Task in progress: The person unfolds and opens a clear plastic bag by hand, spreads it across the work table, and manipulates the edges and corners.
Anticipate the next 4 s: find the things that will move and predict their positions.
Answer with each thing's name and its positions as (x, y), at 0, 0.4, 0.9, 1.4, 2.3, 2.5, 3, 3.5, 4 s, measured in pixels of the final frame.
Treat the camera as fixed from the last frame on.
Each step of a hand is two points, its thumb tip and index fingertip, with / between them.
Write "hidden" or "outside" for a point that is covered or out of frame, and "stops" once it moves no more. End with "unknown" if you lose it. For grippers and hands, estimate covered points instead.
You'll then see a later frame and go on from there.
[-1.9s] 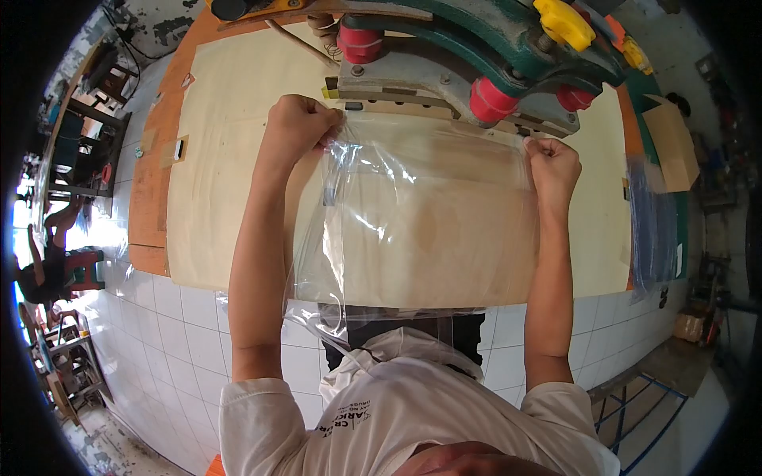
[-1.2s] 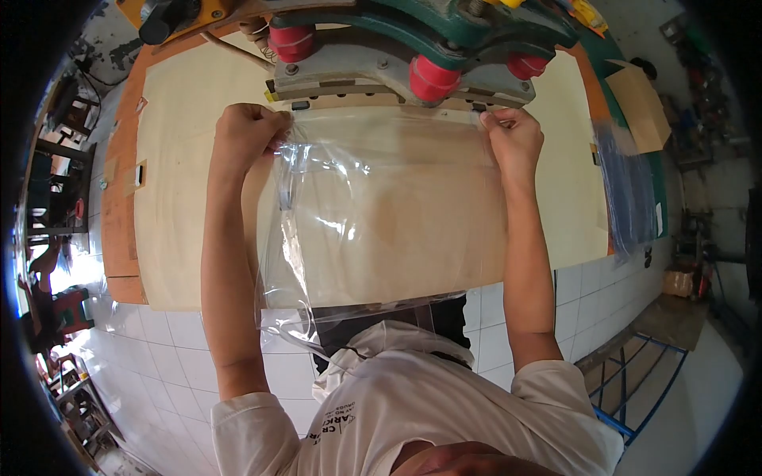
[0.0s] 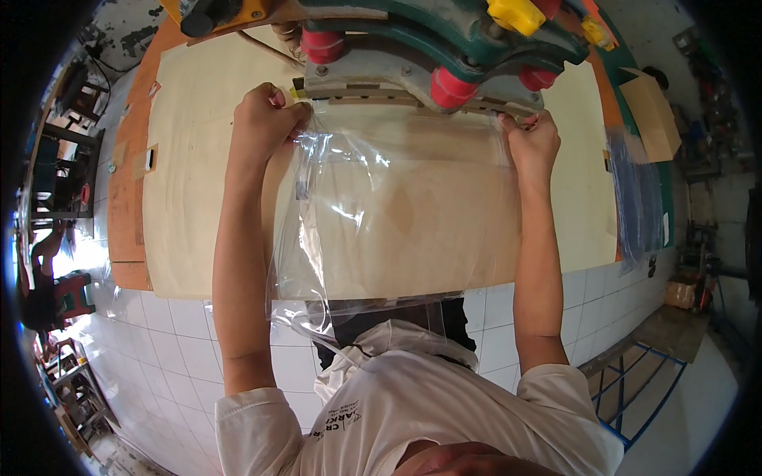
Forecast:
left hand: (305, 107)/(283, 112) (304, 109)/(279, 113) (304, 108)/(276, 115) (301, 104)/(295, 122) (309, 108)/(293, 133) stops
right hand: (502, 117)/(523, 125) (505, 118)/(525, 126) (503, 120)/(525, 128) (509, 120)/(511, 124) stops

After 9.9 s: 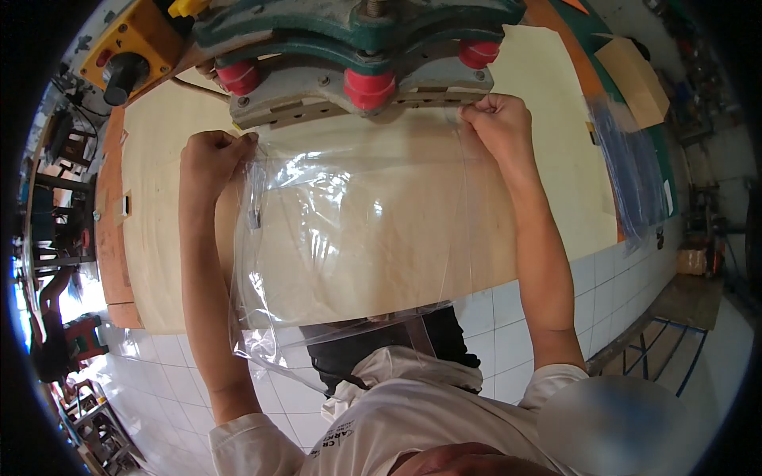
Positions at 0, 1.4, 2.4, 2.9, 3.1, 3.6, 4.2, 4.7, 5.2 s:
left hand: (252, 137)/(238, 159) (248, 137)/(236, 158) (233, 138)/(228, 158) (152, 215)/(156, 210) (151, 251)/(156, 249) (149, 255)/(156, 256) (143, 256)/(153, 258) stops
right hand: (463, 110)/(471, 117) (463, 110)/(470, 114) (463, 106)/(468, 115) (575, 163)/(570, 179) (588, 199)/(583, 209) (593, 203)/(585, 208) stops

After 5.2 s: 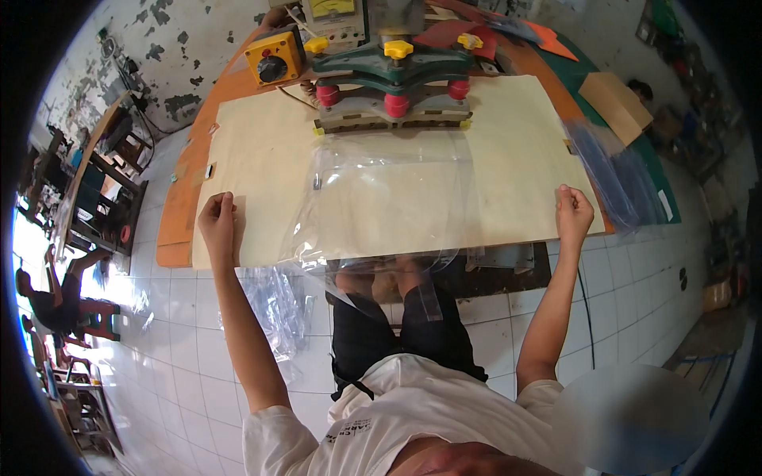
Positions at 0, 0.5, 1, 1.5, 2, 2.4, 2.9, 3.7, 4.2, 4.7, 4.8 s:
clear plastic bag: (388, 202) (388, 202) (388, 202) (388, 202) (388, 202) (386, 204) (385, 208) (373, 221) (399, 239) (410, 240) (413, 243)
left hand: (228, 194)/(232, 198) (228, 193)/(231, 197) (227, 194)/(232, 198) (227, 192)/(233, 199) (228, 194)/(232, 199) (229, 196)/(233, 200) (231, 202)/(236, 206) (232, 200)/(236, 204) (229, 197)/(233, 200) (381, 188)/(377, 178) (398, 186)/(394, 180)
right hand: (563, 186)/(560, 192) (563, 185)/(561, 192) (563, 186)/(560, 192) (562, 185)/(560, 193) (526, 180)/(531, 184) (464, 137)/(474, 149) (454, 147)/(460, 146) (449, 150)/(453, 148) (487, 149)/(482, 147) (417, 175)/(422, 183) (415, 175)/(420, 182)

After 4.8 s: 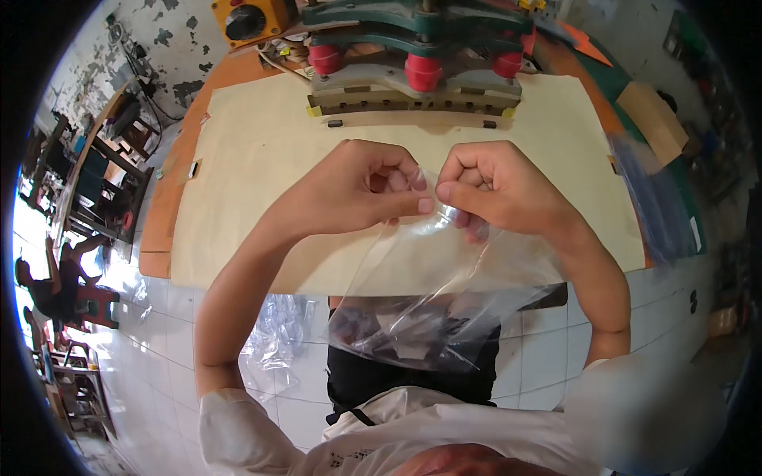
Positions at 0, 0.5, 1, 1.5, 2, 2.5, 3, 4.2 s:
clear plastic bag: (433, 278) (434, 273) (435, 275) (436, 274) (437, 272) (441, 268) (439, 267) (467, 312)
left hand: (419, 204)/(413, 193) (420, 186)/(415, 189) (408, 187)/(411, 194) (413, 187)/(417, 193) (412, 188)/(417, 197) (409, 218)/(408, 212) (400, 215)/(401, 214) (390, 304)/(391, 301)
right hand: (446, 189)/(452, 199) (446, 193)/(450, 197) (444, 202)/(447, 203) (442, 199)/(446, 202) (446, 198)/(449, 203) (453, 190)/(460, 196) (455, 191)/(464, 196) (555, 281)/(545, 282)

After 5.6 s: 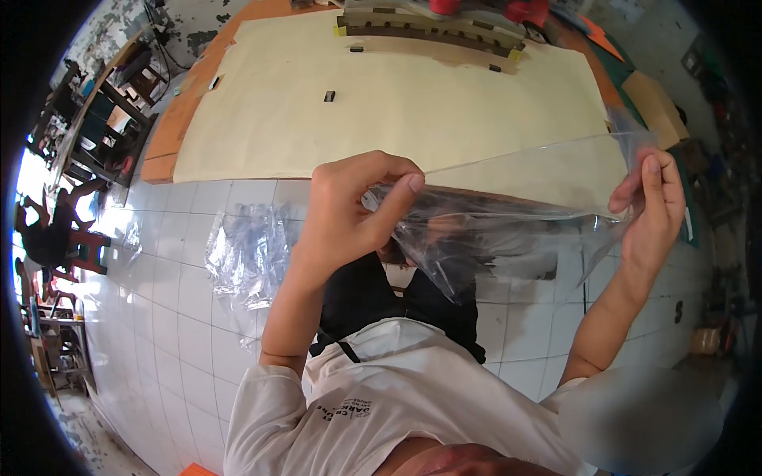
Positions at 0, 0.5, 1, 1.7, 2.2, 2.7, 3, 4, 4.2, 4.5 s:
clear plastic bag: (512, 217) (505, 227) (466, 218) (419, 213) (415, 215) (403, 211) (400, 199) (458, 185) (439, 192) (417, 206)
left hand: (412, 180)/(410, 176) (401, 182)/(403, 180) (383, 167)/(392, 164) (413, 182)/(415, 184) (413, 181)/(414, 179) (390, 178)/(389, 178) (319, 153)/(323, 156) (366, 180)/(363, 176) (387, 169)/(382, 165) (382, 152)/(385, 155)
right hand: (654, 156)/(635, 155) (641, 176)/(627, 174) (616, 162)/(604, 161) (435, 187)/(441, 172) (427, 160)/(428, 166) (425, 171)/(433, 171) (487, 182)/(492, 168) (537, 124)/(526, 132) (483, 137)/(479, 142) (446, 156)/(448, 156)

